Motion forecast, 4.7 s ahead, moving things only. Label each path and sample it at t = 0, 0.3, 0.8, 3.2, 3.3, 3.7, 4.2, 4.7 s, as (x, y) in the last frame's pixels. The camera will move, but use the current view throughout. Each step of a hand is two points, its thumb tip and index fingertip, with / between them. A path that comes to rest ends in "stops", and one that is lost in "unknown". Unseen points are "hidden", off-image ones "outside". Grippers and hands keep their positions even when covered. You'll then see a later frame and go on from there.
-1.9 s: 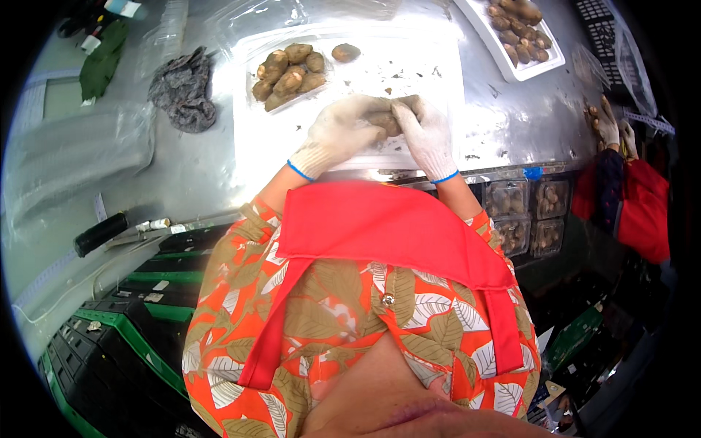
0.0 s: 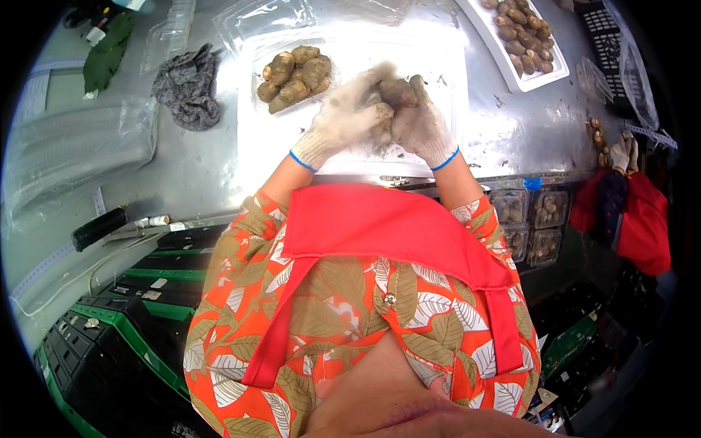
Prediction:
open clear clamshell box filled with taro: (294, 78) (294, 78) (294, 78) (294, 78) (294, 78) (294, 78) (291, 81) (285, 50)
oval brown taro root: (398, 92) (391, 94) (392, 93) (343, 114) (335, 116) hidden hidden hidden
small brown taro root: hidden hidden hidden (565, 57) (546, 51) (423, 88) (332, 66) hidden
left hand: (387, 108)/(383, 71) (384, 103)/(385, 80) (387, 102)/(386, 83) (337, 97)/(349, 106) (330, 99)/(343, 106) (213, 97)/(208, 90) (252, 81)/(240, 79) (239, 58)/(243, 37)
right hand: (421, 73)/(384, 84) (422, 78)/(393, 94) (408, 103)/(400, 83) (577, 52)/(578, 49) (552, 49)/(552, 43) (420, 60)/(412, 52) (335, 73)/(339, 62) (342, 21)/(336, 15)

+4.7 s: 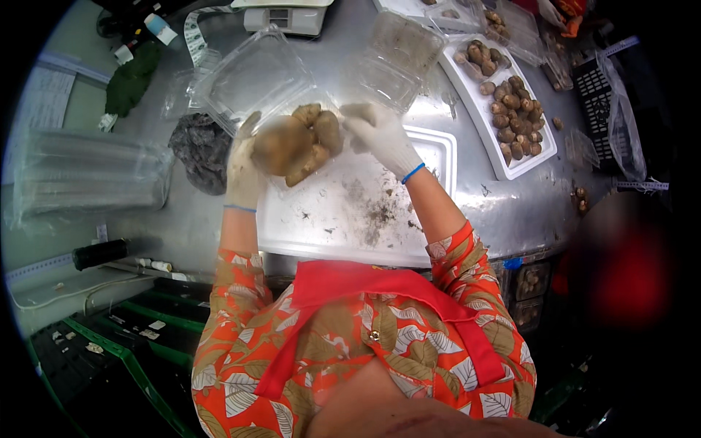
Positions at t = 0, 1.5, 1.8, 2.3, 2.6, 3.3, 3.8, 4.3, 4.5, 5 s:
open clear clamshell box filled with taro: (298, 142) (363, 92) (372, 91) stops
empty dirt-smudged clear clamshell box: (394, 61) (439, 44) (436, 51) (363, 98) (309, 86) (183, 99) (139, 66) (185, 98) (194, 85) (218, 79)
small brown taro root: hidden (459, 131) (456, 142) (421, 156) (400, 156) (390, 185) stops
left hand: (256, 137)/(260, 115) (344, 78)/(345, 77) (320, 76)/(298, 66) (321, 69)/(311, 50) (256, 71)/(261, 66) (147, 89)/(150, 87) (108, 60)/(117, 37) (189, 74)/(200, 61) (214, 67)/(220, 54) (255, 88)/(256, 76)
right hand: (350, 120)/(345, 109) (468, 106)/(470, 90) (464, 118)/(464, 98) (418, 147)/(418, 116) (403, 147)/(400, 121) (390, 180)/(391, 161) (390, 176)/(391, 162) (395, 178)/(394, 167) stops

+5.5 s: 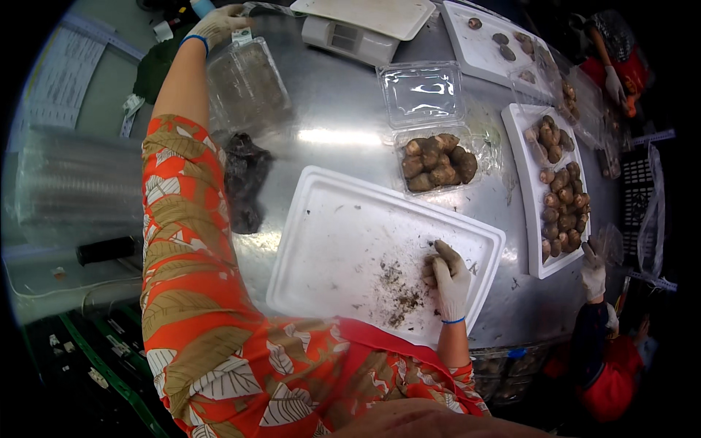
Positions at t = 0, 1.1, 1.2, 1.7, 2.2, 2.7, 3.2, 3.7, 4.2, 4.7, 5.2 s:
empty dirt-smudged clear clamshell box: (245, 88) (236, 76) (239, 76) (233, 82) (237, 73) (238, 79) stops
closed clear clamshell box of taro: (509, 417) (509, 417) (509, 417) (509, 417) (509, 417) (509, 417) (484, 403) (480, 385) (480, 383) (466, 385) (451, 395)
left hand: (252, 24)/(247, 9) (255, 91)/(259, 85) (268, 99)/(270, 93) (254, 104)/(244, 75) (255, 86)/(241, 68) (382, 251)/(392, 222) (386, 244)/(392, 219) (379, 230)/(384, 211) (388, 247)/(396, 227) (383, 241)/(391, 219) (388, 249)/(397, 226)
right hand: (437, 260)/(438, 245) (436, 256)/(436, 242) (437, 256)/(437, 242) (435, 255)/(434, 241) (433, 257)/(430, 240) (494, 315)/(490, 299) (467, 380)/(468, 375) (463, 380)/(463, 381) (470, 383)/(469, 379) (469, 393)/(471, 379) (448, 407)/(457, 392)

